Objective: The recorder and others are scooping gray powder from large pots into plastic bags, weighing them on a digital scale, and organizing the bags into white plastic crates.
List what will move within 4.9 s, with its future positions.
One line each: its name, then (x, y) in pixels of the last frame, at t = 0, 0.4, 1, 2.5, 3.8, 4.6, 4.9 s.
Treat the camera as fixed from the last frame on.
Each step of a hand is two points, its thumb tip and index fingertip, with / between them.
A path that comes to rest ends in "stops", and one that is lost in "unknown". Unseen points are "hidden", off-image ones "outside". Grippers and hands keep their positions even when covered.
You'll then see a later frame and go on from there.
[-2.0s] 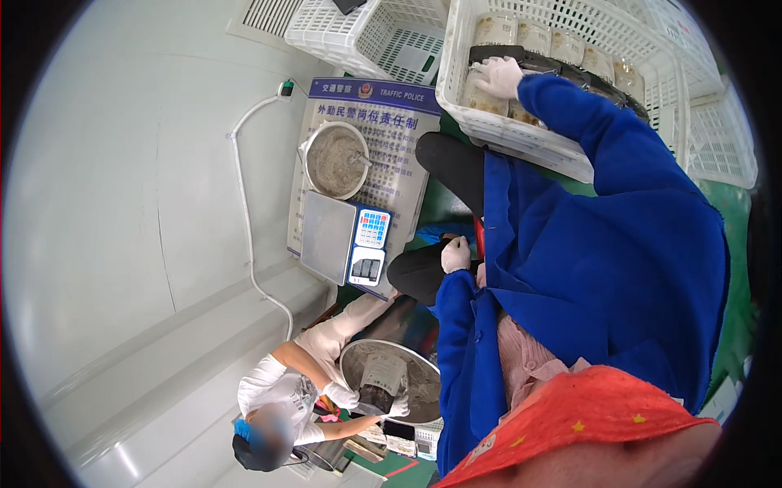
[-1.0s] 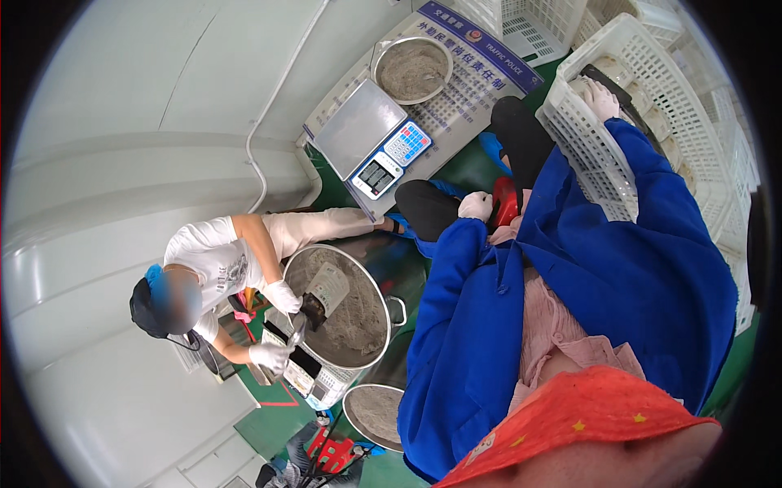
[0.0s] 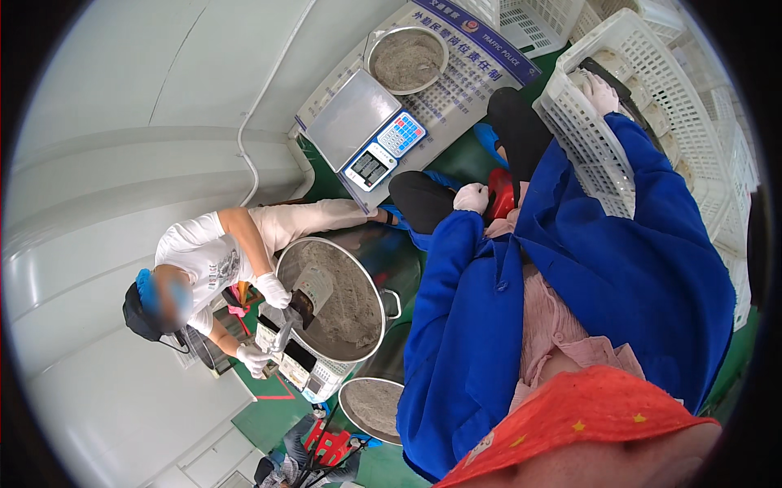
metal scoop: (434, 63) (434, 63) (434, 63) (421, 65) (295, 76) (321, 42) (415, 56)
left hand: (486, 186)/(483, 189) (486, 186)/(483, 189) (489, 181)/(488, 184) (491, 185)/(491, 190) (491, 180)/(490, 185) (487, 170)/(489, 174) (379, 154)/(370, 149)
right hand: (584, 82)/(589, 70) (584, 82)/(588, 70) (609, 64)/(609, 57) (446, 68)/(432, 61) (322, 28)/(319, 38) (348, 12)/(344, 18) (421, 47)/(420, 47)

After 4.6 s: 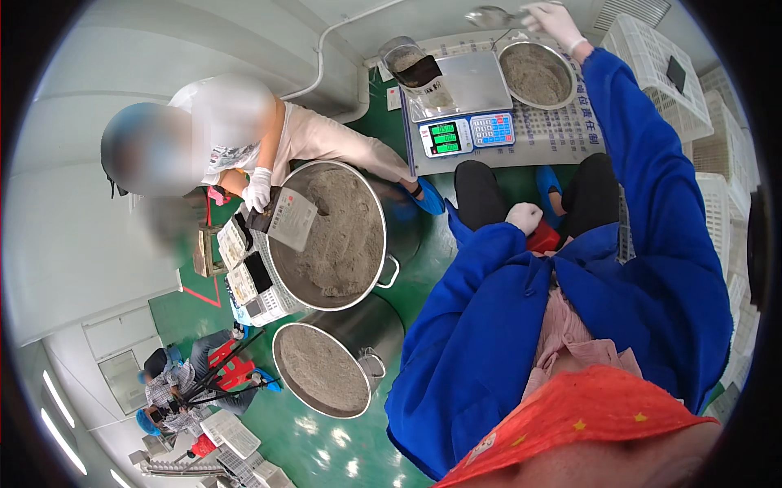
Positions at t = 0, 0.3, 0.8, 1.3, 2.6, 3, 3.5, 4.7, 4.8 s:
metal scoop: (492, 17) (545, 85) (546, 96) stops
black and white powder pouch: (420, 77) (420, 77) (427, 95) (515, 116) (531, 144) (535, 142) (532, 143) (517, 154) (522, 152)
left hand: (537, 212)/(535, 215) (467, 142)/(459, 132) (430, 68)/(413, 76) (498, 110)/(492, 104) (518, 149)/(517, 149) (518, 143)/(519, 141) (518, 146)/(516, 134) (506, 144)/(503, 142) (504, 143)/(503, 142)
right hand: (523, 11)/(513, 12) (547, 78)/(544, 78) (568, 133)/(564, 117) (560, 179)/(557, 170) (564, 141)/(556, 129) (562, 135)/(559, 131) (560, 140)/(552, 131) (525, 147)/(526, 144) (533, 143)/(534, 142)

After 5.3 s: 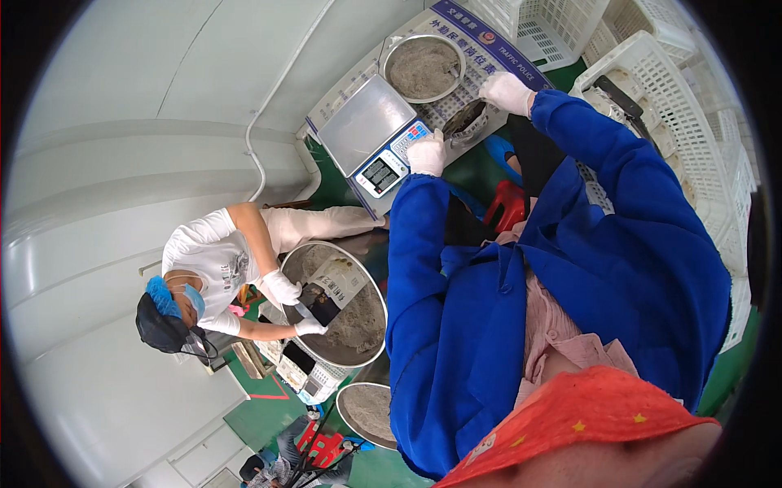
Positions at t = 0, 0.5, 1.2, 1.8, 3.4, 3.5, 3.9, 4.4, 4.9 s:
black and white powder pouch: (467, 123) (504, 151) (724, 211) (717, 134) (699, 214) (698, 205) (704, 222) (704, 222) hidden
left hand: (437, 139)/(437, 137) (467, 137)/(463, 136) (425, 144)/(424, 141) (493, 187)/(493, 190) (440, 187)/(442, 194) (442, 184)/(445, 193) (493, 165)/(490, 174) (494, 176)/(485, 179) (508, 190)/(502, 199)
right hand: (489, 99)/(488, 97) (477, 137)/(482, 130) (629, 100)/(644, 101) unknown

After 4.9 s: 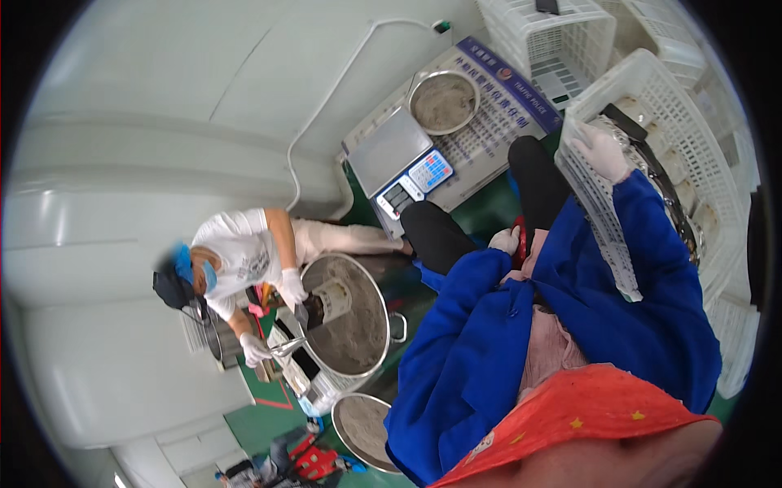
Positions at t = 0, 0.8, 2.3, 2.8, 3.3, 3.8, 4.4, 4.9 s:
black and white powder pouch: (326, 304) (326, 304) (326, 304) (326, 304) (326, 304) (326, 304) (367, 156) (437, 135)
left hand: (517, 226)/(512, 235) (529, 231)/(522, 242) (508, 220)/(506, 232) (522, 219)/(517, 221) (528, 215)/(524, 218) (381, 159)/(372, 150) (347, 135)/(340, 142) (403, 136)/(400, 135)
right hand: (577, 142)/(579, 126) (590, 149)/(595, 144) (588, 141)/(590, 133) (590, 136)/(591, 112) (492, 120)/(485, 95) (491, 152)/(498, 152) (498, 213)/(499, 212) (501, 216)/(502, 217)

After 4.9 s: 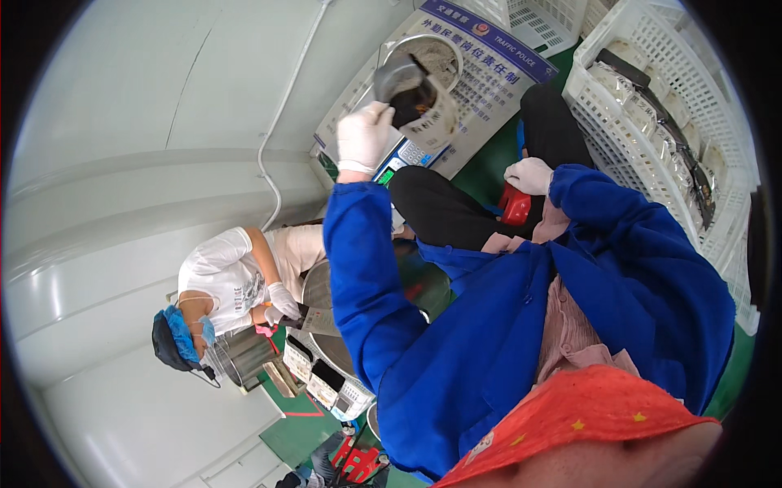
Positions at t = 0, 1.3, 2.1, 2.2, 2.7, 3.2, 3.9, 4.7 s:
black and white powder pouch: (418, 104) (467, 108) (462, 118) (460, 117) (459, 133) (456, 112) (461, 122) (482, 148)
left hand: (391, 110)/(387, 110) (456, 126)/(458, 124) (438, 135)/(437, 127) (432, 139)/(432, 127) (442, 140)/(437, 132) (439, 146)/(432, 141) (441, 146)/(439, 144) (458, 139)/(458, 134)
right hand: (510, 179)/(510, 179) (492, 41)/(485, 27) (502, 89)/(500, 86) (498, 90)/(492, 82) (450, 127)/(450, 125) (445, 137)/(444, 134) (480, 93)/(480, 91) (484, 126)/(490, 118)

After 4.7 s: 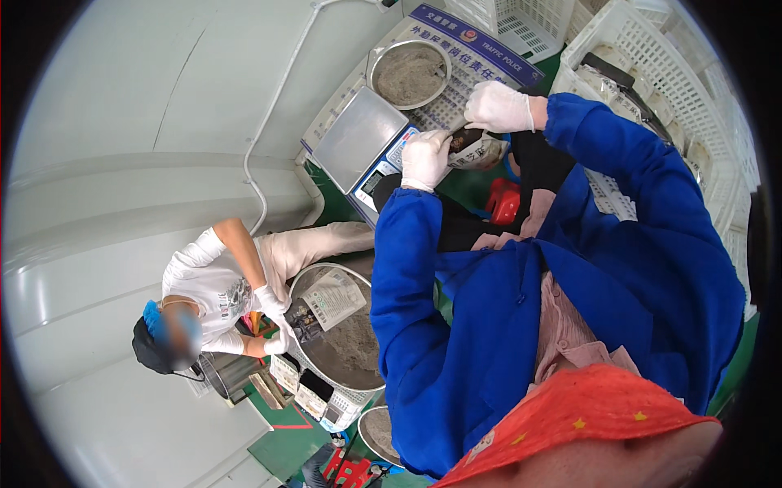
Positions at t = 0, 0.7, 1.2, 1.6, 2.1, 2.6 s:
black and white powder pouch: (473, 146) (645, 61) (682, 129) (680, 134) (694, 146) (694, 146)
left hand: (449, 139)/(449, 135) (455, 148)/(455, 146) (494, 174)/(492, 174) (489, 181)/(485, 182) (495, 181)/(495, 180) (497, 186)/(489, 188)

